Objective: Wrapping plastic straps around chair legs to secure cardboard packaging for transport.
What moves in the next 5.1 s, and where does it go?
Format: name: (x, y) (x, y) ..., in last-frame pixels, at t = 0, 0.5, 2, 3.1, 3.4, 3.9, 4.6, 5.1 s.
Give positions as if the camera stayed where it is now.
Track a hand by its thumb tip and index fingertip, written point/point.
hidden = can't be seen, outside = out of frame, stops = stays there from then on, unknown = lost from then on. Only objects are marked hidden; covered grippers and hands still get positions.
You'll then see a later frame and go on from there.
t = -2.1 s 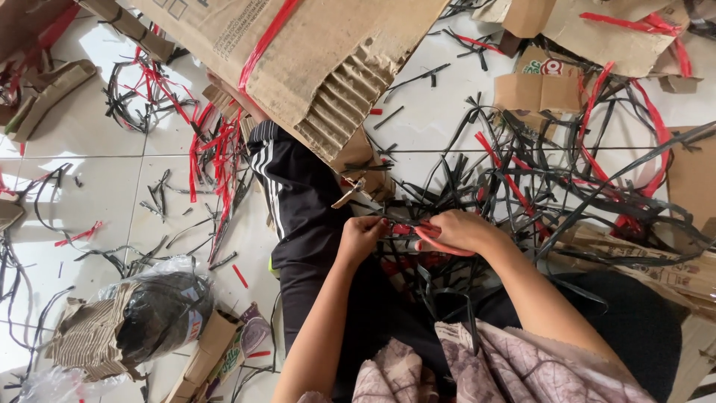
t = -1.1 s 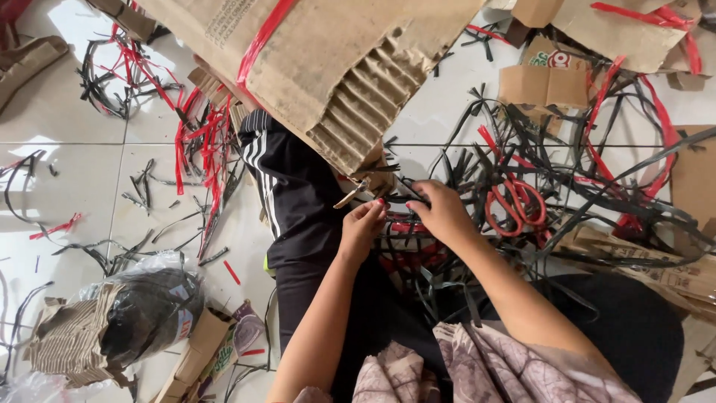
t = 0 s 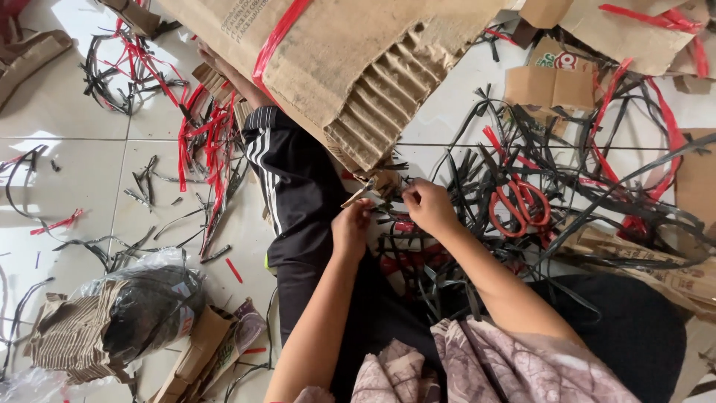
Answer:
red-handled scissors: (516, 201) (516, 201) (514, 195) (590, 201) (565, 197) (606, 193) (585, 200) (581, 203)
tangled bunch of black plastic straps: (494, 207) (494, 207) (494, 207) (518, 226) (511, 223) (528, 221) (507, 224) (510, 218)
short black plastic strap: (390, 198) (419, 198) hidden hidden hidden hidden hidden hidden
left hand: (365, 203)/(370, 203) (376, 201)/(377, 199) (364, 225)/(367, 206) (458, 298)/(464, 280) (456, 296)/(464, 278) (448, 292)/(457, 273) (415, 264)/(418, 240) (400, 194)/(343, 163)
right hand: (406, 194)/(408, 196) (440, 199)/(439, 191) (513, 210)/(520, 198) (546, 198)/(569, 204) (546, 200)/(558, 200) (576, 198)/(582, 202) (566, 213)/(574, 212) (544, 193)/(559, 199)

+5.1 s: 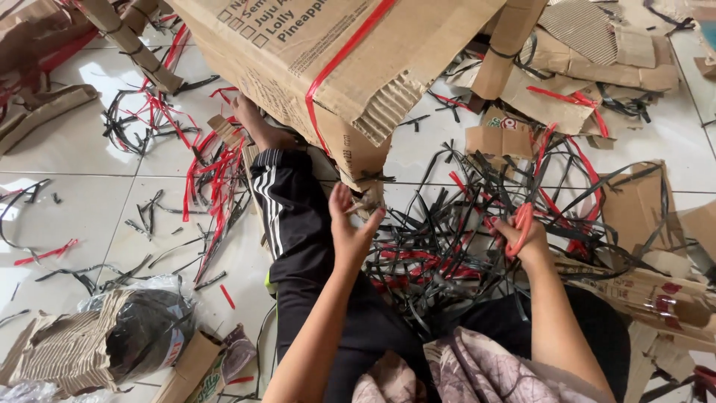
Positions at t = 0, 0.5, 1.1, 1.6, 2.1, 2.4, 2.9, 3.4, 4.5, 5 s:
red-handled scissors: (521, 224) (486, 237) (474, 244) (475, 248) (455, 248) (455, 248) (478, 245) (507, 244) (466, 230) (541, 211)
cardboard-wrapped chair: (341, 65) (343, 49) (339, 58) (344, 60) (348, 65) stops
tangled bunch of black plastic straps: (470, 235) (444, 246) (444, 246) (444, 246) (444, 246) (444, 246) (444, 246) (444, 246) (457, 249) (487, 240)
left hand: (382, 211)/(336, 185) (382, 203)/(362, 179) (367, 189)/(365, 176) (361, 187)/(362, 188) (361, 220)/(352, 203) (359, 221)/(351, 204) (364, 218)/(348, 200) (367, 241)/(354, 225) (410, 243)/(404, 222) (424, 219)/(427, 220)
right hand: (496, 222)/(507, 227) (483, 245)/(490, 248) (476, 253)/(488, 254) (478, 257)/(491, 257) (620, 299)/(614, 281) (583, 305)/(589, 310) (478, 250)/(500, 233) (501, 242)/(505, 245) (445, 230)/(463, 227) (515, 209)/(523, 202)

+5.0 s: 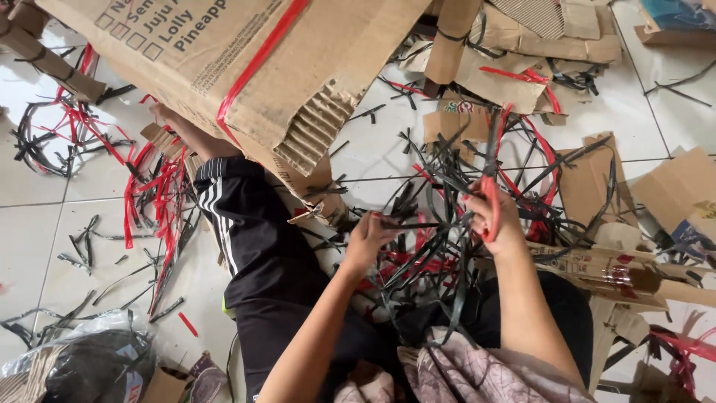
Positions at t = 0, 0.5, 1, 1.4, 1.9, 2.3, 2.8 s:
red-handled scissors: (490, 196) (544, 135) (643, 83) (595, 135) (359, 166) (482, 103) (524, 95)
cardboard-wrapped chair: (257, 73) (257, 73) (257, 73) (257, 73) (287, 30) (341, 13) (379, 22)
tangled bunch of black plastic straps: (442, 229) (475, 208) (516, 202) (475, 220) (421, 241) stops
left hand: (377, 215)/(381, 215) (410, 254)/(415, 265) (402, 274)/(417, 265) (333, 270)/(325, 240) (337, 179)/(305, 151) (402, 170)/(398, 125) (262, 64)/(226, 34)
right hand: (465, 196)/(472, 187) (513, 136)/(542, 133) (605, 93)/(635, 90) (555, 149)/(583, 136) (314, 152)/(359, 137) (458, 92)/(496, 80) (508, 92)/(536, 90)

